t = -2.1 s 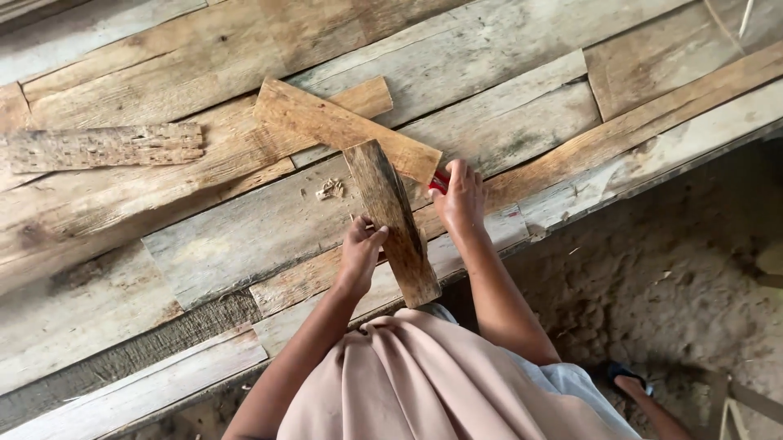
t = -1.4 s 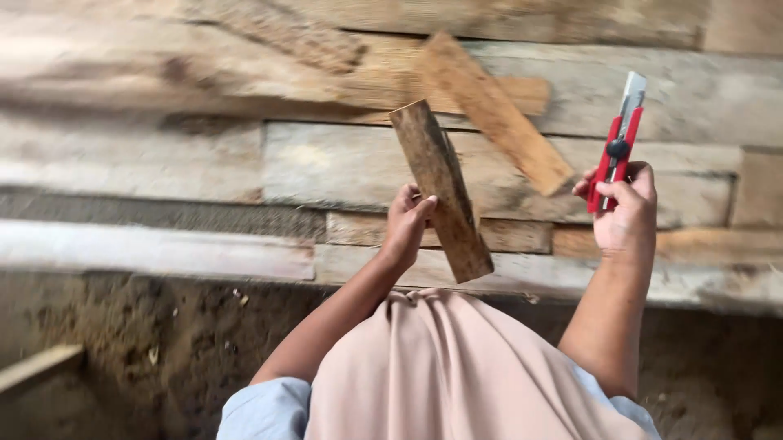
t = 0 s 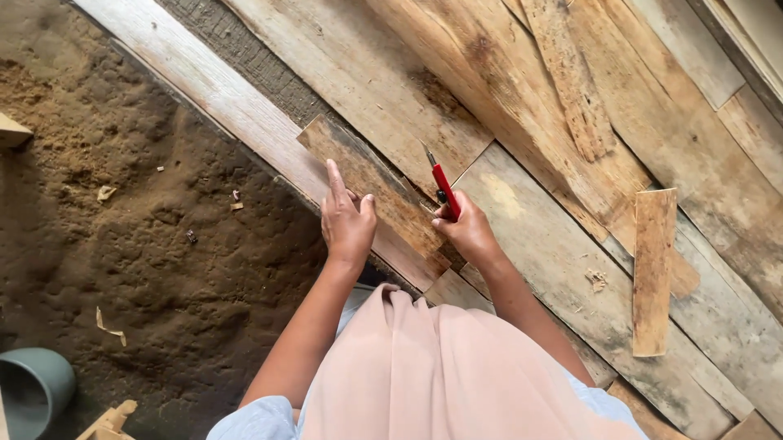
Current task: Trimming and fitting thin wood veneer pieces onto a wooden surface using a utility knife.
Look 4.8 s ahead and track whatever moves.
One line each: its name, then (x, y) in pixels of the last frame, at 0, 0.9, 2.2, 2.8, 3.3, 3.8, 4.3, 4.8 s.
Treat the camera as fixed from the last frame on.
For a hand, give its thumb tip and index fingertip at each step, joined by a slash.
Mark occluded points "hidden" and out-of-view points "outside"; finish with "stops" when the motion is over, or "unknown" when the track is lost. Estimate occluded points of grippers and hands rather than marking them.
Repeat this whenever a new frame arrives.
dark-stained brown veneer strip: (372, 186) (370, 170) (359, 166) stops
red utility knife: (442, 185) (396, 132) (368, 147) (370, 147) (372, 148) (382, 159) (393, 173) (408, 186)
left hand: (369, 200)/(330, 163) (403, 208)/(363, 158) (401, 212)/(361, 161) (399, 214)/(362, 162) (399, 213)/(361, 161) (398, 212)/(360, 161) (393, 208)/(356, 159) (391, 208)/(355, 158)
right hand: (432, 225)/(438, 208) (403, 161)/(401, 120) (393, 171)/(375, 143) (397, 171)/(381, 146) (398, 172)/(383, 146) (408, 186)/(387, 157) (421, 198)/(401, 171) (436, 210)/(416, 185)

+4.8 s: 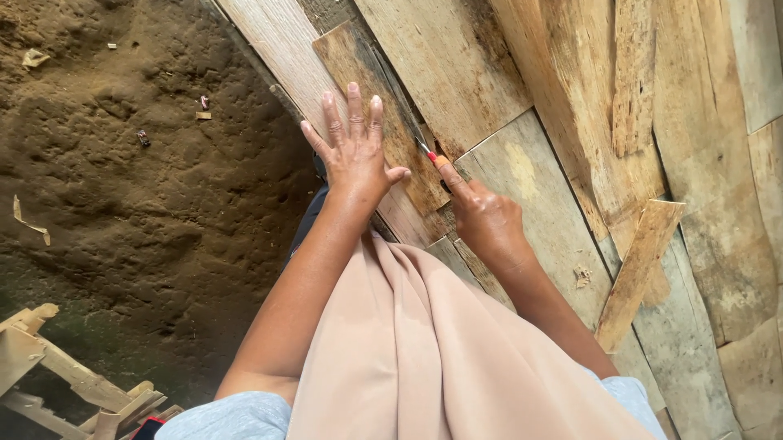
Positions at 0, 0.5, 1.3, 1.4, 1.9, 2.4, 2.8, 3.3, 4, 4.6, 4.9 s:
dark-stained brown veneer strip: (384, 119) (384, 119) (384, 119) (384, 119) (384, 119) (384, 119) (384, 119) (376, 107) (380, 109) (404, 124) (366, 113)
red utility knife: (433, 156) (429, 154) (449, 190) (452, 195) (460, 209) (500, 235) (425, 162) (423, 151) (459, 128) (522, 130) (605, 147)
long dark wood sliver: hidden hidden hidden hidden hidden hidden hidden hidden hidden (472, 112) (596, 128)
left hand: (401, 171)/(373, 101) (416, 186)/(396, 111) (426, 184)/(403, 113) (426, 185)/(403, 113) (426, 184)/(402, 110) (422, 186)/(403, 110) (417, 175)/(391, 115) (392, 163)/(375, 125) (379, 153)/(382, 149) (394, 150)/(401, 148) (365, 137)/(370, 128)
right hand: (458, 193)/(443, 158) (457, 193)/(440, 157) (473, 229)/(460, 188) (476, 233)/(463, 192) (482, 248)/(468, 204) (510, 270)/(508, 235) (439, 179)/(448, 175) (426, 176)/(439, 168) (412, 166)/(431, 158) (466, 165)/(488, 162) (567, 168)/(583, 170)

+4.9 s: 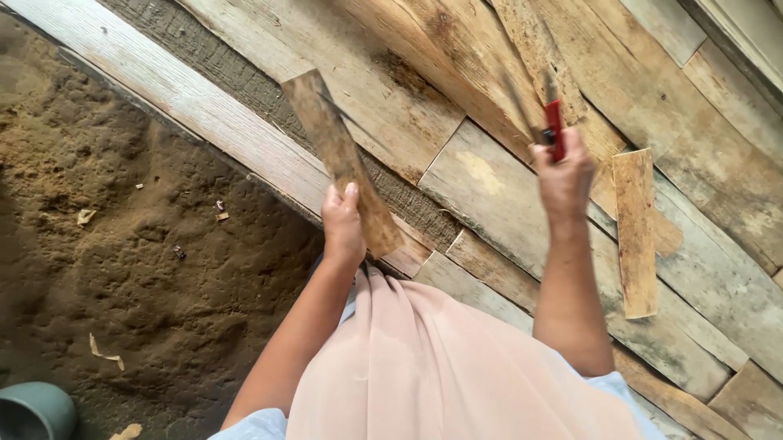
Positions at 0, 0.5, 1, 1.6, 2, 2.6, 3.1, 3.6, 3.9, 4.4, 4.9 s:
dark-stained brown veneer strip: (343, 164) (411, 174) (389, 189) (356, 160) (366, 158) (372, 159) (369, 157) (367, 158) (367, 158) (361, 155) (359, 157)
red utility knife: (553, 120) (449, 106) (516, 103) (395, 188) (422, 193) (433, 212) (452, 197) (454, 197) (451, 198) (451, 204) (441, 215)
short thin wood sliver: (351, 120) (436, 137) (461, 120) (490, 100) stops
left hand: (353, 183)/(355, 176) (405, 198)/(402, 185) (381, 187)/(387, 179) (346, 171)/(309, 151) (320, 138)/(292, 115) (324, 135)/(300, 114) (322, 134)/(300, 110) (325, 129)/(299, 109) (328, 131)/(300, 111) (352, 147)/(319, 107) (348, 140)/(295, 105)
right hand: (531, 148)/(544, 144) (425, 138)/(436, 135) (508, 121)/(519, 102) (404, 210)/(423, 192) (430, 216)/(429, 192) (437, 231)/(442, 222) (447, 217)/(457, 210) (441, 221)/(443, 212) (442, 219)/(448, 215) (442, 217)/(452, 215) (438, 229)/(446, 206)

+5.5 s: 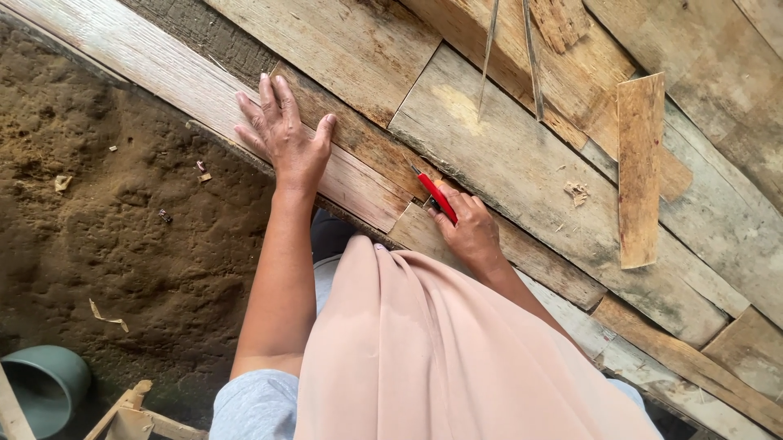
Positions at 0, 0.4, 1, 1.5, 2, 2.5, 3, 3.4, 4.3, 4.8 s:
dark-stained brown veneer strip: (352, 134) (352, 134) (349, 135) (362, 148) stops
red utility knife: (436, 196) (440, 195) (446, 199) (452, 217) (444, 207) (442, 207) (440, 209) (445, 209) (449, 217) (441, 206)
left hand: (334, 116)/(278, 78) (327, 118)/(293, 74) (417, 218)/(420, 160) (419, 217)/(418, 158) (420, 209)/(417, 158) (417, 211)/(417, 159) (418, 210)/(420, 158) (417, 209)/(418, 158) (417, 206)/(417, 157) (415, 210)/(410, 158)
right hand: (432, 212)/(440, 182) (437, 208)/(445, 191) (442, 218)/(450, 202) (451, 238)/(461, 223) (446, 225)/(461, 210) (444, 225)/(460, 210) (441, 221)/(460, 211) (445, 222)/(460, 208) (454, 238)/(465, 226) (435, 228)/(454, 206)

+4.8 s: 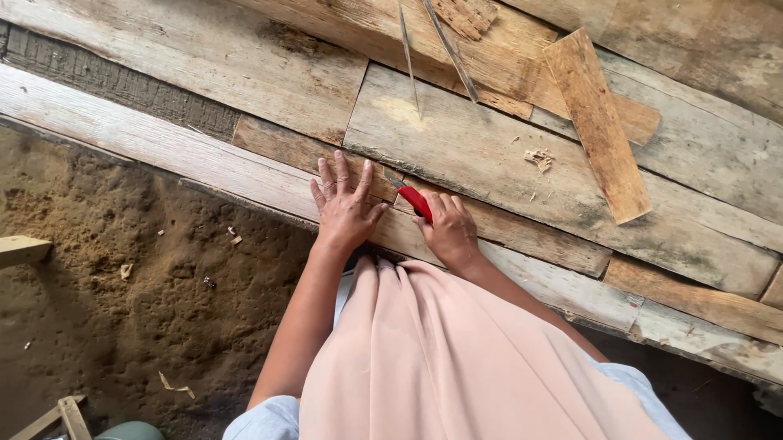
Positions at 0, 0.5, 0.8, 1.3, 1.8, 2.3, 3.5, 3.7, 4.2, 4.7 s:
red utility knife: (414, 199) (414, 196) (413, 195) (407, 199) (394, 197) (381, 195) (612, 150) (605, 153) (597, 137) (584, 138)
orange-brown veneer strip: (597, 126) (597, 126) (597, 126) (597, 126) (597, 126) (597, 126) (628, 140) (625, 153) (596, 128) (568, 122)
speckled pale veneer strip: (465, 16) (465, 16) (465, 16) (465, 16) (465, 16) (465, 16) (465, 16) (465, 16) (465, 16) (384, 11)
long dark wood sliver: (450, 49) (450, 49) (450, 49) (450, 49) (450, 49) (450, 49) (450, 49) (450, 49) (450, 49) (435, 107)
left hand: (387, 208)/(369, 163) (383, 210)/(367, 162) (389, 203)/(368, 161) (392, 197)/(357, 155) (328, 174)/(281, 152) (340, 176)/(291, 150) (537, 207)/(544, 195) (544, 179)/(555, 165) (467, 35)/(401, 1) (429, 21)/(351, 5)
right hand: (415, 222)/(426, 196) (425, 214)/(423, 193) (424, 215)/(423, 192) (425, 220)/(427, 201) (395, 218)/(398, 188) (384, 214)/(387, 189) (591, 177)/(628, 171) (589, 183)/(626, 171) (588, 163)/(609, 154) (573, 158)/(596, 152)

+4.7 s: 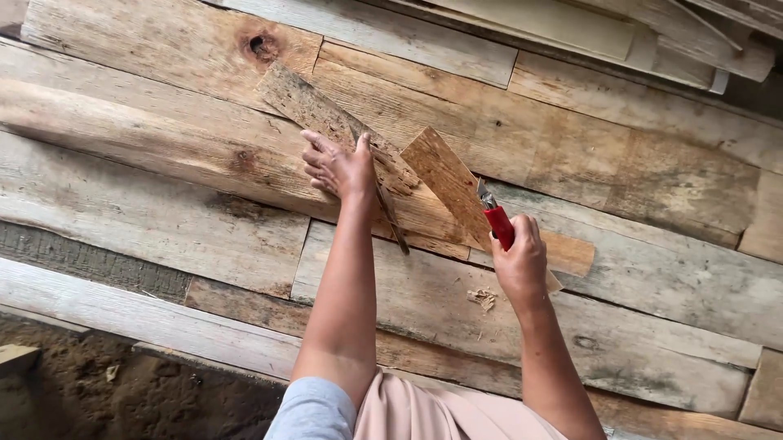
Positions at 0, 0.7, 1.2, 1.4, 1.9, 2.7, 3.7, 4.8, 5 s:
red utility knife: (497, 219) (493, 198) (432, 202) (355, 220) (250, 170) (184, 249) (225, 225) (188, 161) (195, 185)
orange-brown veneer strip: (477, 208) (458, 190) (398, 200) (335, 220) (243, 178) (230, 168) stops
speckled pale veneer strip: (339, 130) (331, 99) (252, 236) (232, 248) (134, 239) (108, 220) (128, 241) (110, 220) (125, 210)
long dark wood sliver: (383, 198) (396, 196) (343, 264) hidden hidden hidden hidden (184, 128) (184, 128)
left hand: (366, 139)/(304, 132) (350, 131)/(328, 126) (244, 243)/(255, 248) (230, 248)/(246, 256) (138, 245)/(157, 253) (140, 212)/(156, 219) (142, 250)/(148, 253) (128, 231)/(127, 232) (140, 229)/(129, 226)
right hand: (492, 236)/(508, 230) (484, 214)/(498, 211) (432, 221)/(437, 206) (370, 240)/(365, 223) (267, 192)/(259, 179) (180, 234)/(180, 233) (245, 235)/(240, 220) (183, 188)/(195, 177) (189, 220)/(200, 206)

